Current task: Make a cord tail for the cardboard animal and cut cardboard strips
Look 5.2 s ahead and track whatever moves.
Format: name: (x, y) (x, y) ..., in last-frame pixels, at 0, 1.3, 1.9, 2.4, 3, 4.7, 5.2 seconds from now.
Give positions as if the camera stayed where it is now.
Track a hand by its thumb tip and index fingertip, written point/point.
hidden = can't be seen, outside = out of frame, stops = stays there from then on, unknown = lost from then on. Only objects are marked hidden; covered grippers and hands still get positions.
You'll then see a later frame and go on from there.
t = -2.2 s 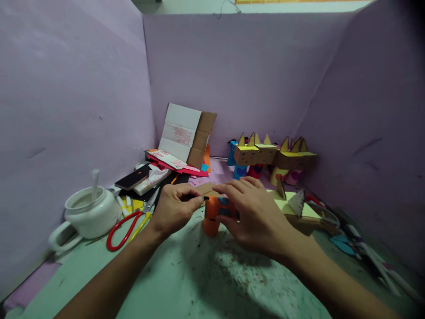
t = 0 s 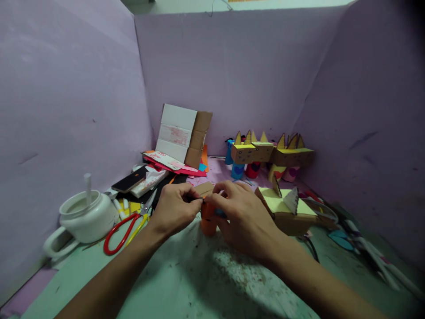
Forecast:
orange cardboard animal with blue spots: (260, 202) (259, 200) (258, 201) (259, 201) (260, 201) (253, 210) (253, 210)
left hand: (202, 200)/(201, 204) (198, 197)/(197, 204) (201, 200)/(198, 206) (201, 199)/(197, 207) (201, 199)/(197, 207) (174, 191)/(176, 189) (185, 210)/(191, 203)

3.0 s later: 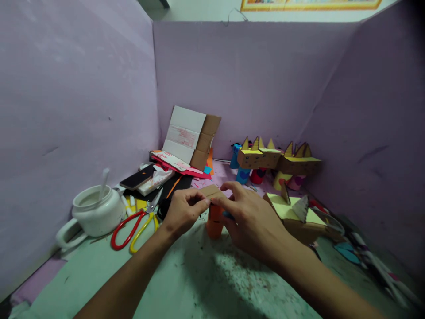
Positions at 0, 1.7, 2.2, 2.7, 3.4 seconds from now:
orange cardboard animal with blue spots: (268, 206) (262, 215) (262, 215) (262, 215) (268, 204)
left hand: (212, 201)/(207, 208) (183, 190)/(185, 189) (193, 211)/(198, 204) (207, 232)/(215, 215) (222, 219)/(224, 202)

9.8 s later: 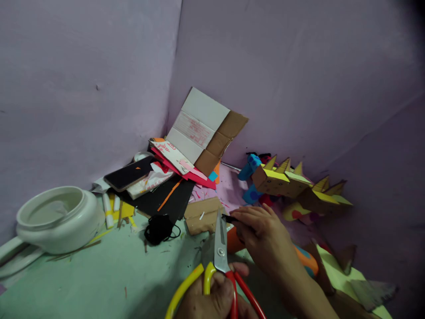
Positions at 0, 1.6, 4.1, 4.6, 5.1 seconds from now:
black cord tail: (230, 218) (231, 217) (236, 213) (236, 212) (235, 216)
right hand: (237, 221)/(226, 219) (238, 221)/(227, 218) (237, 215)/(231, 212) (239, 216)/(231, 211) (239, 220)/(229, 218)

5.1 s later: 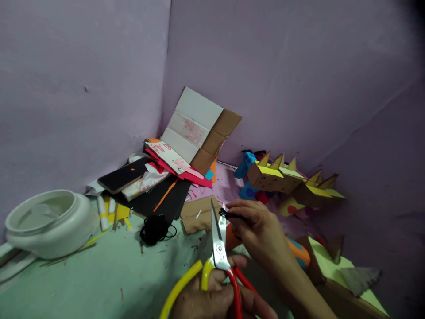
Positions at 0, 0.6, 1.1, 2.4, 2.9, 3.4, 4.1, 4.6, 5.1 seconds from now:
orange cardboard animal with blue spots: (303, 256) (303, 256) (303, 256) (303, 256) (303, 256) (303, 256) (293, 255) (297, 254) (286, 216)
red and yellow handled scissors: (219, 264) (220, 256) (213, 255) (197, 252) (170, 265) (144, 277) (140, 274) stops
left hand: (233, 285)/(250, 264) (226, 262)/(240, 267) (224, 257)/(235, 253) (215, 259)/(226, 257) unknown
right hand: (233, 217)/(223, 215) (236, 221)/(223, 220) (235, 220)/(225, 220) (232, 217)/(224, 212) (249, 227)/(254, 199) outside (314, 314)/(318, 297) outside/(318, 301) (291, 291)/(291, 278)

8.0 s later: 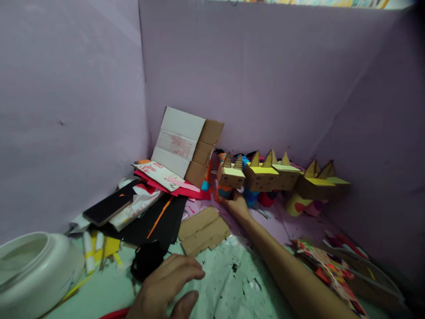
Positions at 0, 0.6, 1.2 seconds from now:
left hand: (189, 288)/(203, 276) outside/(145, 301) (132, 191)/(135, 177)
right hand: (219, 197)/(222, 190) (256, 266)/(250, 243) (270, 292)/(258, 281)

